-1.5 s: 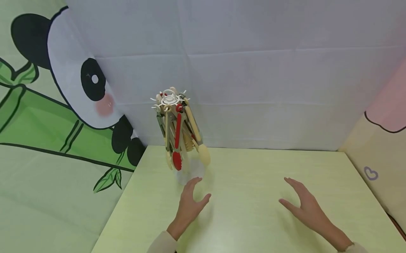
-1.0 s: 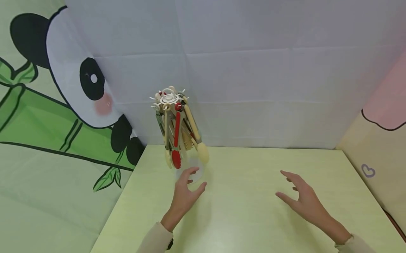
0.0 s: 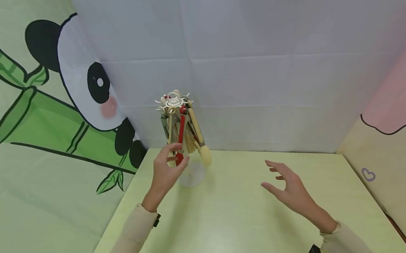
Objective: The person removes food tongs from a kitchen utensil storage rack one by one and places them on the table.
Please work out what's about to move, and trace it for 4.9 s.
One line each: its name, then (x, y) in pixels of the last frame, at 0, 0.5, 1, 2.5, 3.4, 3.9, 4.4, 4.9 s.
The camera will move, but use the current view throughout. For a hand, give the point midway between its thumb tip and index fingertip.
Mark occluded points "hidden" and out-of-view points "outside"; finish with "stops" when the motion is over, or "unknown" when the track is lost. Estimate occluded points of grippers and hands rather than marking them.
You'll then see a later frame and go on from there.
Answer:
left hand: (180, 151) (170, 136) (164, 115) (177, 94) (175, 96) (172, 100) (175, 98) (177, 96)
right hand: (258, 172) (251, 167) (243, 160) (201, 132) (189, 125) (187, 126) (187, 122) (186, 120)

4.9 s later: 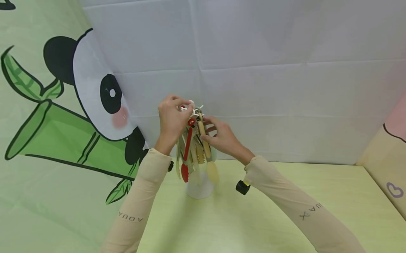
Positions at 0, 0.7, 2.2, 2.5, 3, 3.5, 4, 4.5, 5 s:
red silicone-tipped tongs: (188, 150) (188, 150) (191, 148) (194, 148) (195, 148) (195, 149) (199, 152) (201, 155) (205, 161)
white rotating utensil rack: (195, 150) (194, 150) (188, 151) (189, 151) (188, 150) (187, 151) (188, 151) (190, 149) (191, 149)
right hand: (195, 127) (196, 125) (188, 130) (190, 130) (191, 127) (192, 128) (194, 131) (194, 136) (197, 141)

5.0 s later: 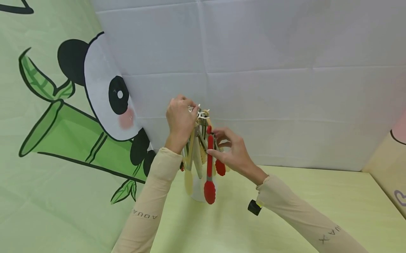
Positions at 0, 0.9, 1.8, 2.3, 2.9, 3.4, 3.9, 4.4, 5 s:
red silicone-tipped tongs: (211, 162) (224, 168) (231, 170) (233, 172) (233, 178) (230, 182) (230, 183) (228, 185) (227, 187)
right hand: (204, 142) (215, 145) (223, 147) (224, 149) (225, 156) (223, 161) (223, 164) (220, 166) (219, 167)

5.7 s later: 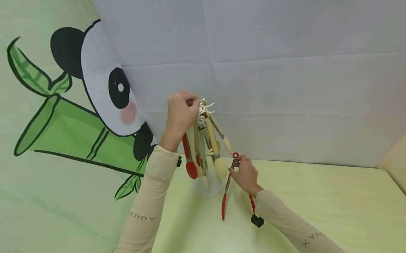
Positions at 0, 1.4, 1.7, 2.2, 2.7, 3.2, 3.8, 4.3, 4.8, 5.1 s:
red silicone-tipped tongs: (236, 187) (235, 192) (235, 194) (235, 195) (236, 195) (240, 192) stops
right hand: (228, 165) (228, 172) (228, 173) (230, 174) (233, 177) (238, 172) (241, 165) (242, 156) (238, 149) (236, 145)

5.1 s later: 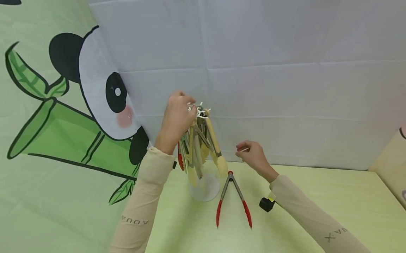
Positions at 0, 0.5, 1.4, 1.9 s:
right hand: (230, 151) (227, 146) (224, 140) (225, 136)

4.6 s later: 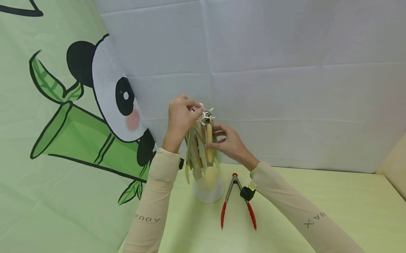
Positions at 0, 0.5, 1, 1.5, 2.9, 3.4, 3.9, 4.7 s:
cream-yellow silicone-tipped tongs: (211, 151) (212, 152) (216, 153) (218, 155) (224, 154) (225, 152) (228, 150) (240, 151)
right hand: (202, 136) (203, 136) (206, 138) (206, 138) (212, 135) (213, 133) (216, 130) (229, 131)

